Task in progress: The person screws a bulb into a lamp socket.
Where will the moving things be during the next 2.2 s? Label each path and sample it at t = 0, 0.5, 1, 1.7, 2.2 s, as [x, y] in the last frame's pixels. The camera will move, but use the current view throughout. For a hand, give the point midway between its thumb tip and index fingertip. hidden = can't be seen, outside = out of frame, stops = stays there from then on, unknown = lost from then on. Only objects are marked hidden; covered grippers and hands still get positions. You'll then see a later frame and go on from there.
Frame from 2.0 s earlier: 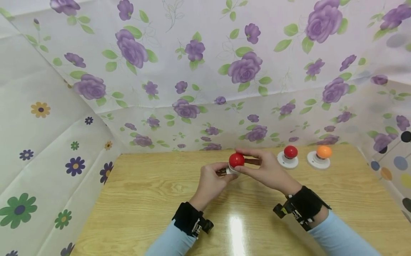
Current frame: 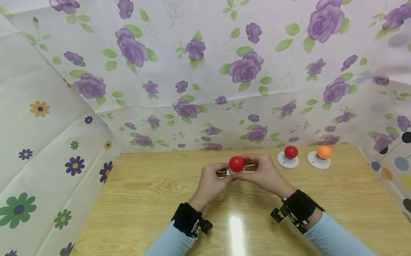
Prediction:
red light bulb: [236, 164] [242, 157] [260, 152] [263, 154] [264, 153]
small white lamp socket: [232, 171] [239, 165] [257, 158] [260, 160] [260, 160]
left hand: [234, 170] [224, 164] [211, 161] stops
right hand: [232, 167] [238, 161] [253, 153] [257, 154] [259, 155]

